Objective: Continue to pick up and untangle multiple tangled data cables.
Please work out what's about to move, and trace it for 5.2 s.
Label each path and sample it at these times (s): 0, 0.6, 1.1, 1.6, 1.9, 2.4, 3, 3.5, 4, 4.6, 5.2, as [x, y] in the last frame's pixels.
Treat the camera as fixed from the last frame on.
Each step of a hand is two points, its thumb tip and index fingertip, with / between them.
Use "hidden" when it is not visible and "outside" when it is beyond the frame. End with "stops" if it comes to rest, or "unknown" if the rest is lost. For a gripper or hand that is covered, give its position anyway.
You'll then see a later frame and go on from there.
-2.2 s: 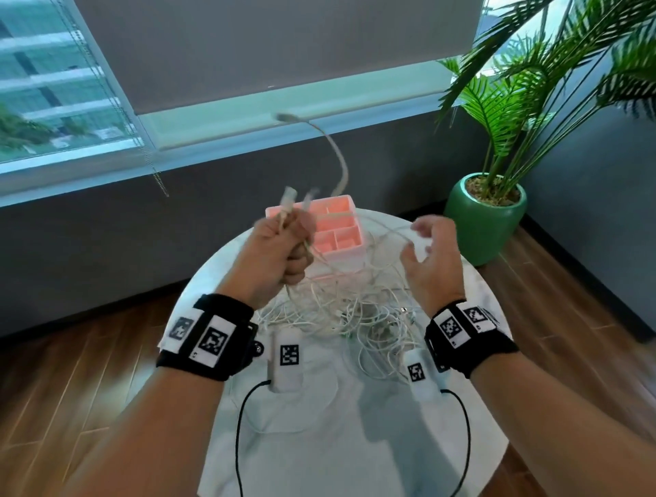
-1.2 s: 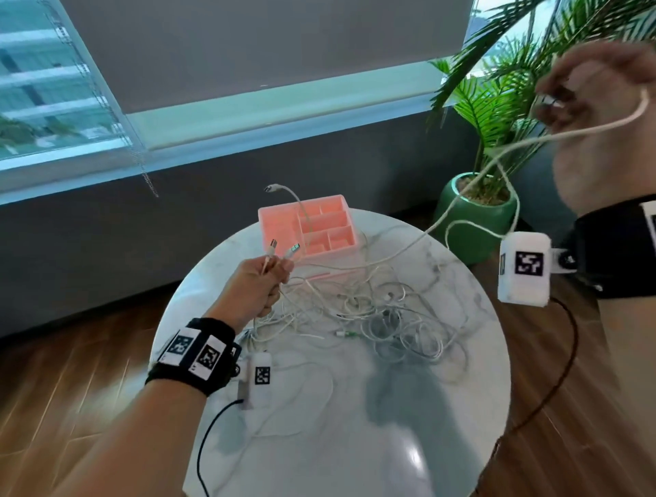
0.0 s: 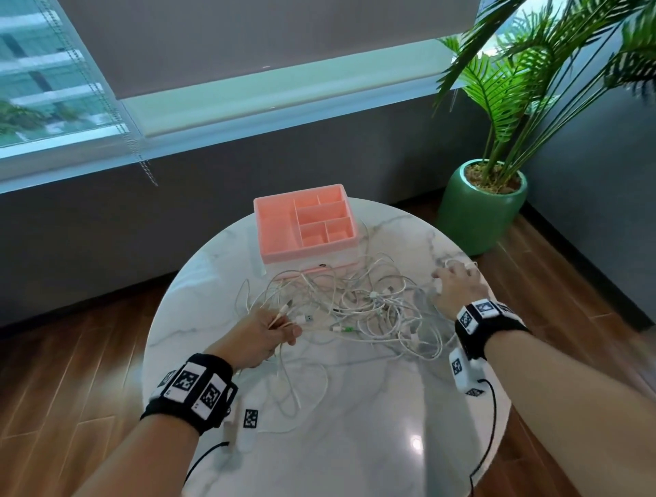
bunch of white data cables: [281, 333] [251, 311] [254, 273] [133, 251] [192, 257] [246, 254] [181, 241] [207, 246] [251, 248] [178, 232] [278, 262]
left hand: [298, 327]/[287, 342] [262, 282]/[267, 307] [256, 230]/[272, 248] [61, 201]/[102, 225] [175, 205]/[188, 239] [272, 218]/[271, 244] [189, 191]/[188, 204] [214, 210]/[215, 220] [267, 226]/[281, 245] [173, 172]/[190, 199] [293, 250]/[298, 255]
right hand: [433, 291]/[434, 277] [401, 219]/[401, 226] [274, 254]/[270, 249] [355, 279]/[359, 286] [297, 233]/[297, 248] [268, 237]/[265, 241] [332, 283]/[333, 287] [316, 284]/[310, 284] [283, 179]/[292, 164] [345, 266]/[341, 282] [331, 238]/[331, 248]

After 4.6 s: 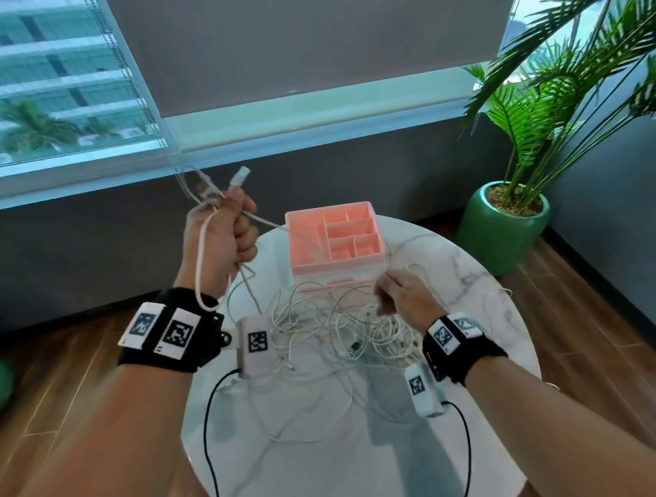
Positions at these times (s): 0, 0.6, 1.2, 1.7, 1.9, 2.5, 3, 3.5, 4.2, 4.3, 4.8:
bunch of white data cables: [231, 241] [319, 273] [260, 277] [341, 271] [299, 268] [227, 273] [320, 276] [349, 304] [342, 317] [343, 321] [334, 317]
left hand: [235, 186]/[248, 211] [334, 261]/[338, 266] [249, 233]/[264, 247] [329, 203]/[341, 225] [267, 198]/[279, 220] [139, 199]/[153, 212] [271, 259]/[283, 275] [342, 290]/[356, 271] [344, 297]/[346, 303] [346, 301]/[348, 306] [340, 309]/[332, 300]
right hand: [378, 279]/[374, 295] [370, 252]/[370, 262] [589, 362]/[566, 364] [314, 319]/[312, 312] [320, 307]/[322, 318] [368, 363]/[380, 376] [406, 306]/[387, 290] [360, 330]/[339, 295] [358, 309]/[369, 292] [358, 313]/[364, 307] [362, 321]/[361, 321]

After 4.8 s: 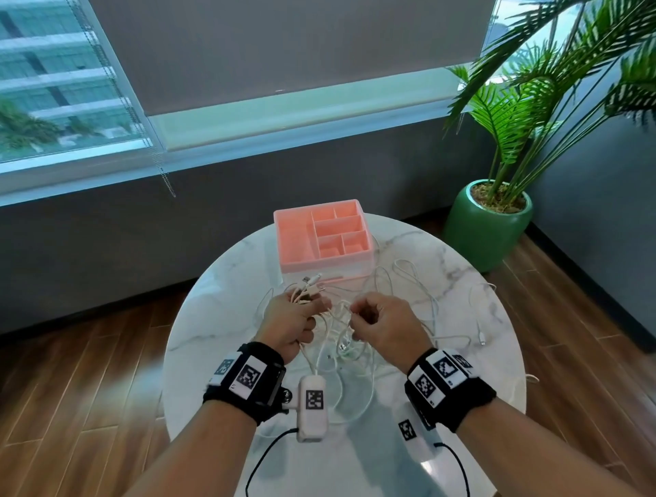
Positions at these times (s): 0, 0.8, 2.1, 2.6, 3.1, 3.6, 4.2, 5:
bunch of white data cables: [322, 313] [335, 284] [273, 292] [293, 308] [333, 378] [316, 346] [299, 359] [327, 280]
left hand: [328, 305]/[320, 297] [350, 277]/[348, 270] [153, 214]/[167, 247] [183, 247]/[185, 273] [292, 300]/[291, 319] [307, 285]/[307, 306] [291, 295]/[292, 322] [335, 256]/[336, 263]
right hand: [349, 316]/[349, 316] [339, 333]/[367, 257] [412, 316]/[416, 325] [503, 311]/[491, 304] outside [463, 370]/[476, 370] [403, 351]/[406, 351] [352, 232]/[343, 230]

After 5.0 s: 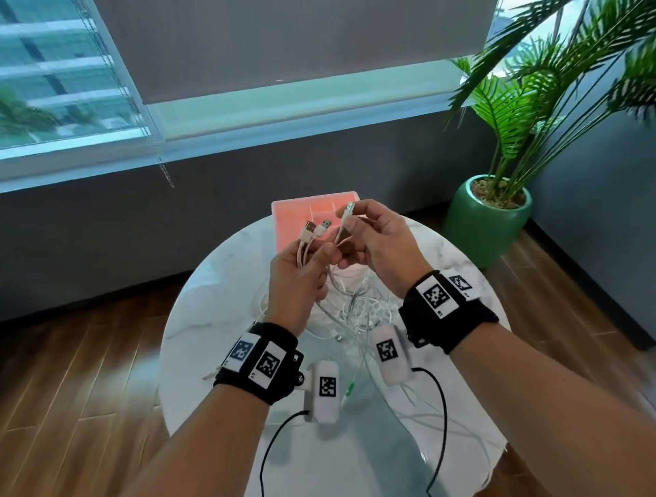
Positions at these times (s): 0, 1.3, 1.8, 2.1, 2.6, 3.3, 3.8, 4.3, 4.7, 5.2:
bunch of white data cables: [322, 268] [194, 266] [211, 242] [247, 268] [342, 239] [327, 265] [307, 262] [336, 253] [343, 268] [331, 262]
tangled pile of white cables: [357, 307] [344, 317] [337, 314] [343, 308] [357, 302] [365, 295] [353, 297] [362, 304] stops
left hand: [331, 245]/[331, 251] [161, 240]/[157, 241] [175, 207]/[172, 209] [232, 218]/[228, 227] [365, 231]/[356, 227] [326, 281]/[322, 284] [308, 261]/[297, 267] [359, 265]/[347, 245] [358, 282]/[346, 281] [334, 256]/[332, 263]
right hand: [348, 220]/[339, 219] [461, 330]/[455, 335] [391, 304]/[393, 313] [387, 245]/[401, 273] [364, 222]/[366, 224] [397, 197]/[394, 209] [431, 179]/[418, 197] [352, 236]/[357, 234] [390, 194]/[396, 205] [400, 210]/[376, 232]

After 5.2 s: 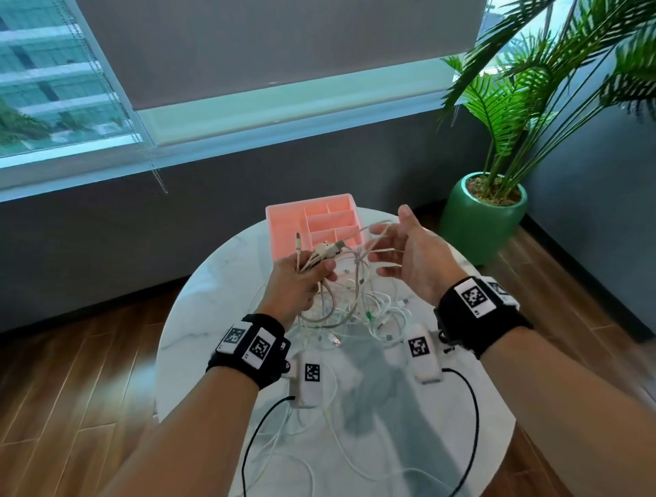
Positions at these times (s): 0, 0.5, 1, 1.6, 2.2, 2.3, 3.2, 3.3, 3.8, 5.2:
bunch of white data cables: [326, 268] [329, 270] [325, 279] [309, 282] [257, 285] [255, 284] [241, 287] [242, 282] [268, 266] [196, 296]
tangled pile of white cables: [361, 313] [361, 313] [361, 313] [361, 313] [344, 305] [343, 304] [333, 314] stops
left hand: [329, 262]/[327, 270] [351, 276]/[337, 269] [330, 266]/[329, 272] [309, 265]/[304, 274] [249, 268]/[248, 280] [246, 268]/[246, 280] [244, 264]/[240, 272] [249, 253]/[241, 259] [283, 233]/[269, 236] [171, 241]/[188, 254]
right hand: [394, 214]/[371, 236] [357, 272]/[337, 265] [365, 272]/[368, 275] [404, 235]/[408, 242] [458, 227]/[462, 236] [487, 220]/[489, 226] [434, 267]/[440, 264] [424, 275]/[450, 259] [319, 288]/[314, 295] [488, 291]/[491, 295]

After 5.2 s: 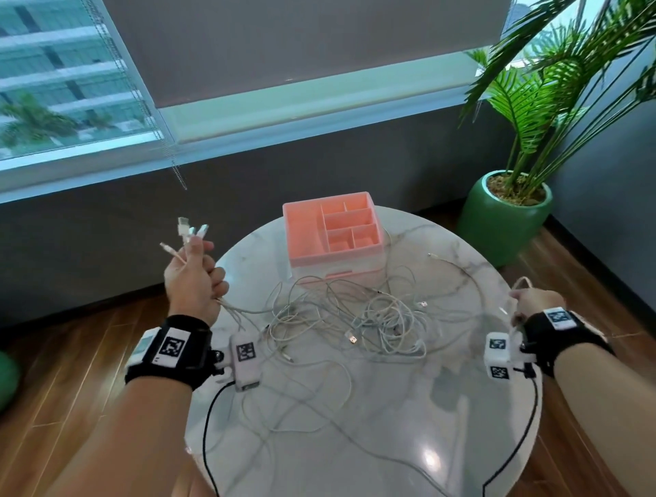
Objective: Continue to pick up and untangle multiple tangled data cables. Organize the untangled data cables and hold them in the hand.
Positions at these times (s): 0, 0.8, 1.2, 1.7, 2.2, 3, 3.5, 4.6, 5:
bunch of white data cables: [215, 292] [259, 264] [319, 271] [294, 252] [285, 260] [290, 294] [310, 283] [249, 265] [302, 292]
left hand: [192, 238]/[208, 251] [237, 187]/[254, 210] [336, 259]/[319, 272] [298, 214]/[302, 228] [287, 240]/[287, 252] [292, 243]/[294, 264] [300, 204]/[306, 237] [113, 164]/[144, 191] [199, 213]/[217, 239]
right hand: [511, 295]/[514, 299] [358, 333]/[359, 344] [353, 192]/[353, 195] [355, 322]/[355, 324] [396, 163]/[391, 168] [554, 359]/[571, 368] [315, 354]/[312, 296] [368, 351]/[388, 364] [469, 326]/[483, 333]

